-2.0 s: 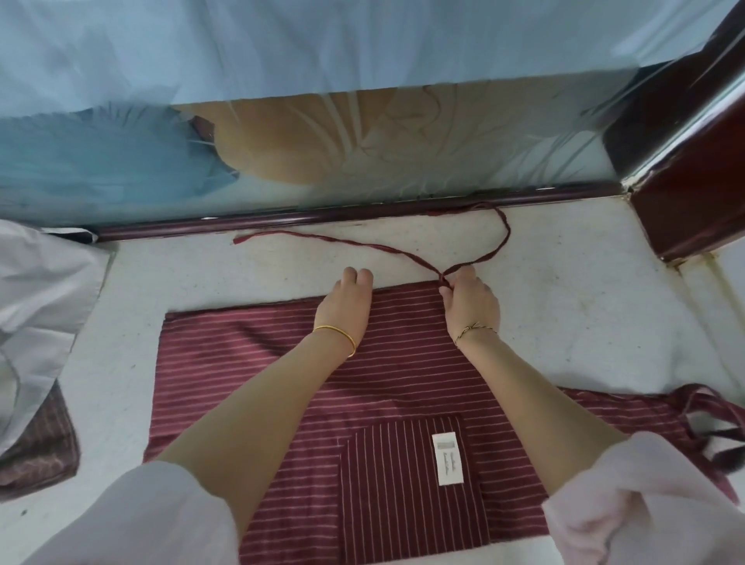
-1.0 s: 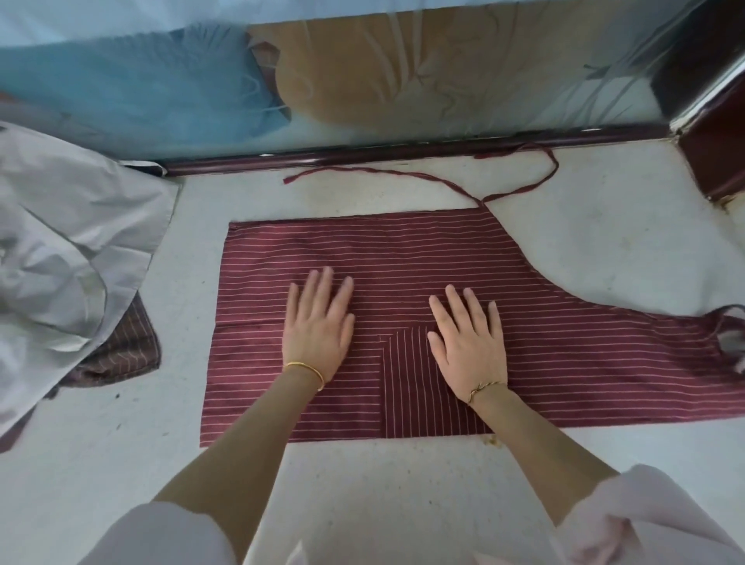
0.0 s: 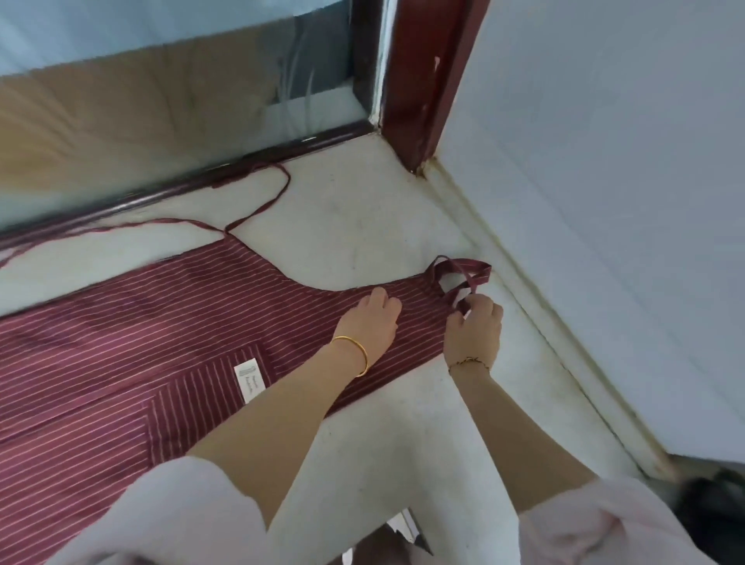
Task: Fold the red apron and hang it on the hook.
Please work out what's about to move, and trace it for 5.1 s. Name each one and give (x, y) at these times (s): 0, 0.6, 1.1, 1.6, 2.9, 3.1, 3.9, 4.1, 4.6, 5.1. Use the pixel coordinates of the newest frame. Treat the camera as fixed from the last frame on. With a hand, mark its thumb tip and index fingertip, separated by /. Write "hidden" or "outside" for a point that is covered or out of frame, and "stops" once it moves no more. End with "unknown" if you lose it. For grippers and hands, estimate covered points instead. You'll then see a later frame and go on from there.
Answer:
red striped apron: (215, 350) (251, 331) (250, 321) (252, 287) (232, 275) (247, 268) (253, 264) (252, 262) (255, 257) (247, 259)
left hand: (393, 317)/(393, 303) (407, 329)/(418, 285) (410, 329)/(427, 282) (441, 228)/(425, 186) (459, 147)/(466, 149) (459, 160)/(461, 169) (478, 199)/(503, 168) (503, 181)/(500, 174) (481, 138)/(496, 124) (554, 148)/(546, 144)
right hand: (461, 311)/(469, 299) (499, 222)/(497, 222) (478, 251)/(486, 242) (454, 274)/(457, 271) (456, 268)/(462, 255) (467, 227)/(467, 203) (511, 184)/(503, 156) (517, 177)/(511, 154) (505, 191)/(513, 186) (480, 250)/(499, 229)

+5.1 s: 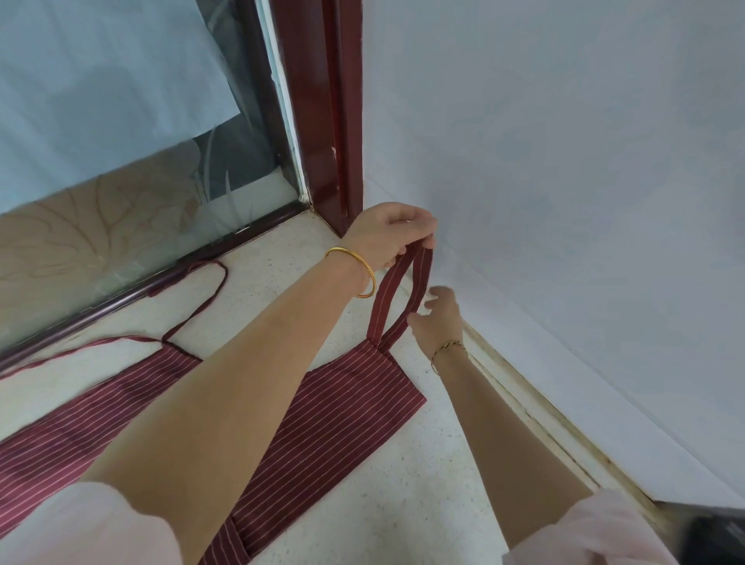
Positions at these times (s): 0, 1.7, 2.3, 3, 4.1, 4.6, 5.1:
red striped apron: (128, 408) (139, 486) (178, 451) (187, 432) (156, 457) (149, 472) (151, 479)
left hand: (435, 224)/(431, 218) (262, 429)/(253, 443) (370, 349)/(356, 337) (387, 348)/(381, 333) (322, 418)/(315, 392) (269, 412)/(263, 424) (252, 426)/(235, 427)
right hand: (412, 316)/(428, 289) (401, 355)/(401, 349) (395, 358)/(403, 357) (403, 355)/(409, 359) (368, 362)/(363, 350) (368, 360)/(369, 347) (340, 378)/(359, 356)

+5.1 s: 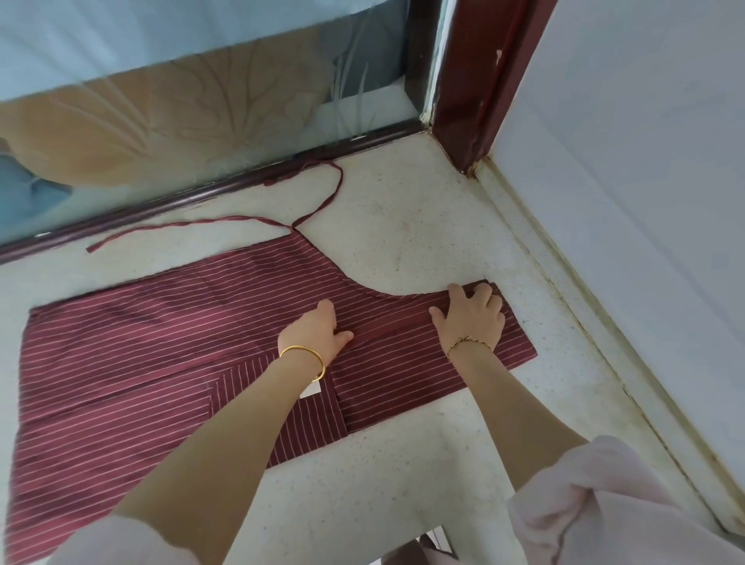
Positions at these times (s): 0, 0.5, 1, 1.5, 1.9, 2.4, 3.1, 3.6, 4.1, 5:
red striped apron: (256, 344) (248, 345) (239, 333) (221, 315) (240, 337) (238, 343) (254, 324) (279, 318) (279, 318) (268, 322)
left hand: (347, 324)/(331, 320) (186, 277)/(192, 251) (192, 263)/(186, 259) (125, 334)/(134, 310) (102, 418)/(126, 392) (149, 399)/(152, 398) (291, 337)/(308, 306) (293, 302)/(300, 278) (315, 308)/(307, 272) (83, 389)/(44, 385)
right hand: (435, 304)/(456, 289) (281, 253)/(266, 231) (266, 242)/(267, 237) (293, 269)/(279, 280) (312, 337)/(310, 341) (320, 343)/(320, 333) (386, 460)/(408, 423) (345, 325)/(340, 287) (336, 315)/(331, 281) (231, 370)/(232, 327)

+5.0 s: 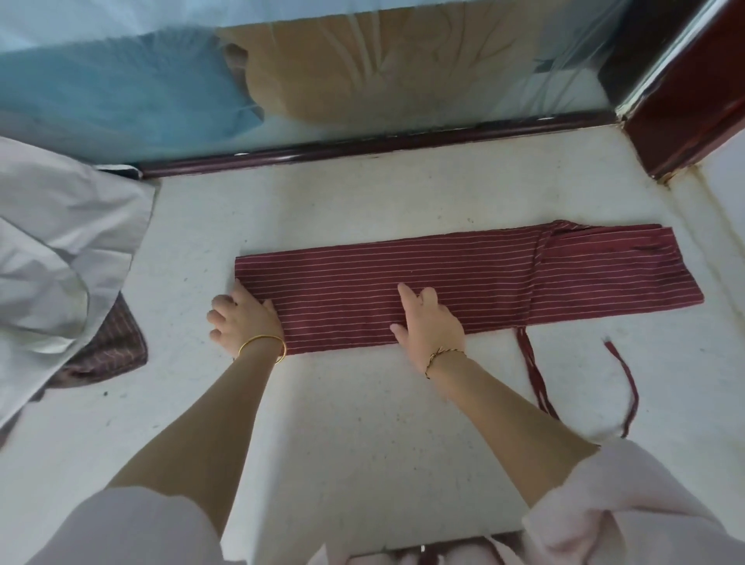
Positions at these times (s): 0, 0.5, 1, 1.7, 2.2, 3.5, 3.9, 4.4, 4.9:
red striped apron: (442, 283) (440, 284) (482, 288) (586, 276) (520, 322) (520, 292) (528, 282) stops
left hand: (263, 301)/(233, 289) (267, 287)/(250, 285) (435, 244)/(426, 233) (508, 294)/(477, 296) (469, 309)/(449, 313) (473, 215)/(460, 217) (509, 236)/(501, 202) (504, 227)/(491, 190) (494, 306)/(485, 279)
right hand: (395, 319)/(402, 279) (385, 333)/(400, 275) (415, 348)/(407, 331) (612, 251)/(611, 237) (544, 284)/(533, 278) (554, 231)/(556, 240) (541, 240)/(561, 210) (514, 234)/(533, 202) (523, 319)/(520, 295)

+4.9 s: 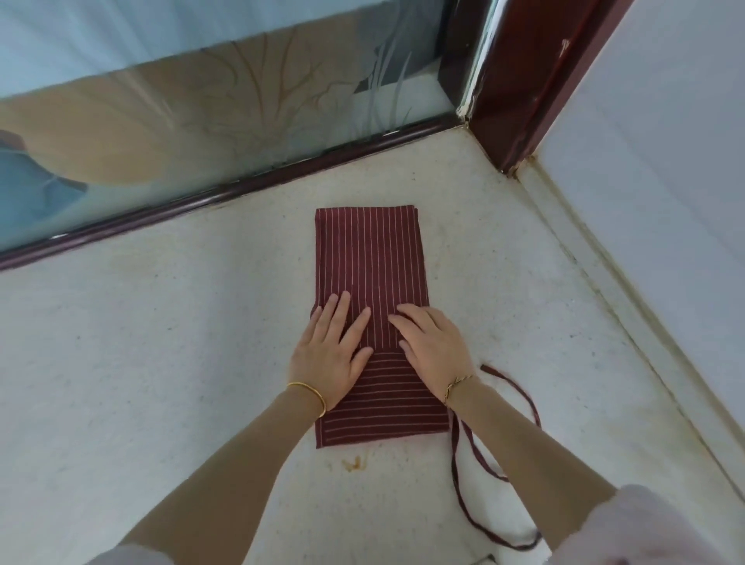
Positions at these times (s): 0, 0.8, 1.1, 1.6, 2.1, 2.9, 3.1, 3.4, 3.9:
red striped apron: (376, 320) (374, 324) (370, 336) (366, 338) (354, 338) (370, 327) (374, 327) (371, 329) (362, 331)
left hand: (367, 344)/(359, 313) (369, 424)/(381, 393) (373, 398)/(376, 399) (332, 317)/(333, 319) (311, 316)/(299, 304) (382, 328)/(371, 283) (382, 329)/(371, 283) (336, 302)/(335, 276) (325, 310)/(311, 280)
right hand: (403, 347)/(395, 323) (443, 322)/(405, 309) (433, 341)/(423, 329) (410, 326)/(419, 324) (403, 318)/(412, 313) (425, 300)/(431, 305) (483, 246)/(475, 242) (454, 247)/(441, 215) (376, 286)/(371, 254)

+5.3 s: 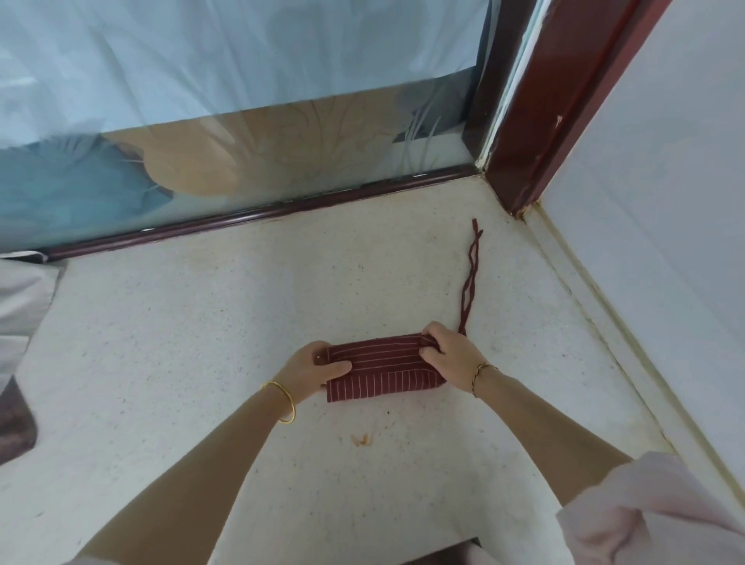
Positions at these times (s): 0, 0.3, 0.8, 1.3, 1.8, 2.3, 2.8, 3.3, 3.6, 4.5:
red striped apron: (382, 367) (376, 367) (378, 366) (385, 377) (386, 400) (367, 366) (388, 362) (406, 356) (391, 354) (358, 342)
left hand: (351, 363)/(345, 355) (340, 349)/(332, 353) (394, 365)/(397, 331) (393, 358)/(388, 331) (394, 378)/(380, 350) (372, 341)/(364, 325) (375, 330)/(370, 327) (394, 320)/(388, 305) (383, 318)/(378, 301) (353, 315)/(336, 308)
right hand: (421, 346)/(420, 345) (413, 336)/(421, 337) (406, 341)/(425, 334) (452, 377)/(443, 366) (449, 371)/(445, 365) (466, 334)/(456, 332) (411, 341)/(400, 348) (412, 329)/(399, 343) (435, 309)/(439, 292) (391, 329)/(387, 332)

